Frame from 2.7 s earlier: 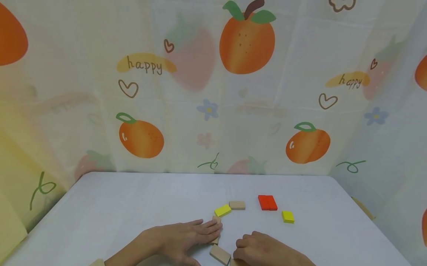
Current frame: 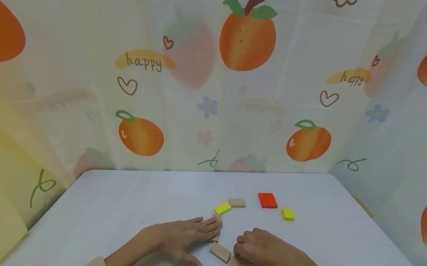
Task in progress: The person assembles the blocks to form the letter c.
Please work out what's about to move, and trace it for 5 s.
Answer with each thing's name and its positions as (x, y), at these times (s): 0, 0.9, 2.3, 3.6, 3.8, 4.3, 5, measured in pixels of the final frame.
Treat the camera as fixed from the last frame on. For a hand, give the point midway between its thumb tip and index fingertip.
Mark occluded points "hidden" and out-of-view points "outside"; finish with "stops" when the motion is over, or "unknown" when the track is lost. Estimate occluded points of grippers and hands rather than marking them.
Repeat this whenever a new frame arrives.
red rectangular block: (264, 200) (264, 200) (263, 199) (255, 202) (253, 202) stops
right hand: (237, 264) (236, 264) (260, 202) (250, 204) (247, 204) stops

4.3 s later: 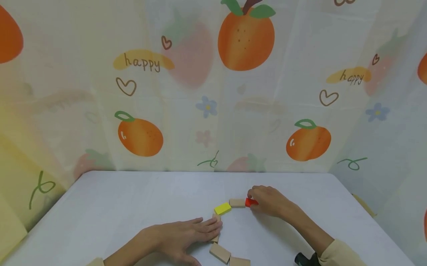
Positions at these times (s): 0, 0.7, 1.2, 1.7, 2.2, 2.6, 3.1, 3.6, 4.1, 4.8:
right hand: (246, 204) (246, 204) (246, 204) (246, 204) (246, 204) (247, 204) (246, 204) (250, 203) (261, 197) (265, 200)

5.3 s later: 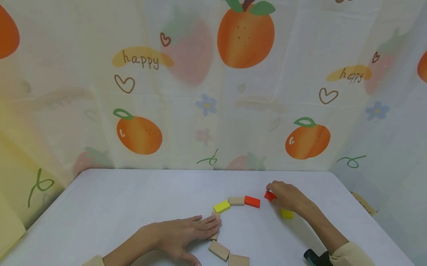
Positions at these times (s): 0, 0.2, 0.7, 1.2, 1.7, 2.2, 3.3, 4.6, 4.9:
red rectangular block: (270, 196) (270, 196) (270, 195) (266, 220) (260, 251) (258, 263) stops
right hand: (264, 197) (264, 197) (266, 198) (261, 222) (256, 254) outside (256, 265) outside (260, 253)

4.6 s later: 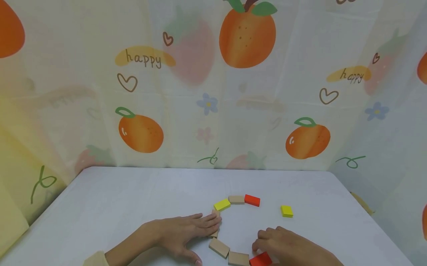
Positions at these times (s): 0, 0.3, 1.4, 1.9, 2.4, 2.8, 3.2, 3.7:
yellow rectangular block: (287, 211) (287, 211) (286, 213) (288, 217) (278, 232) (273, 245) stops
right hand: (254, 265) (260, 250) (279, 217) (280, 221) (273, 237) (266, 250) stops

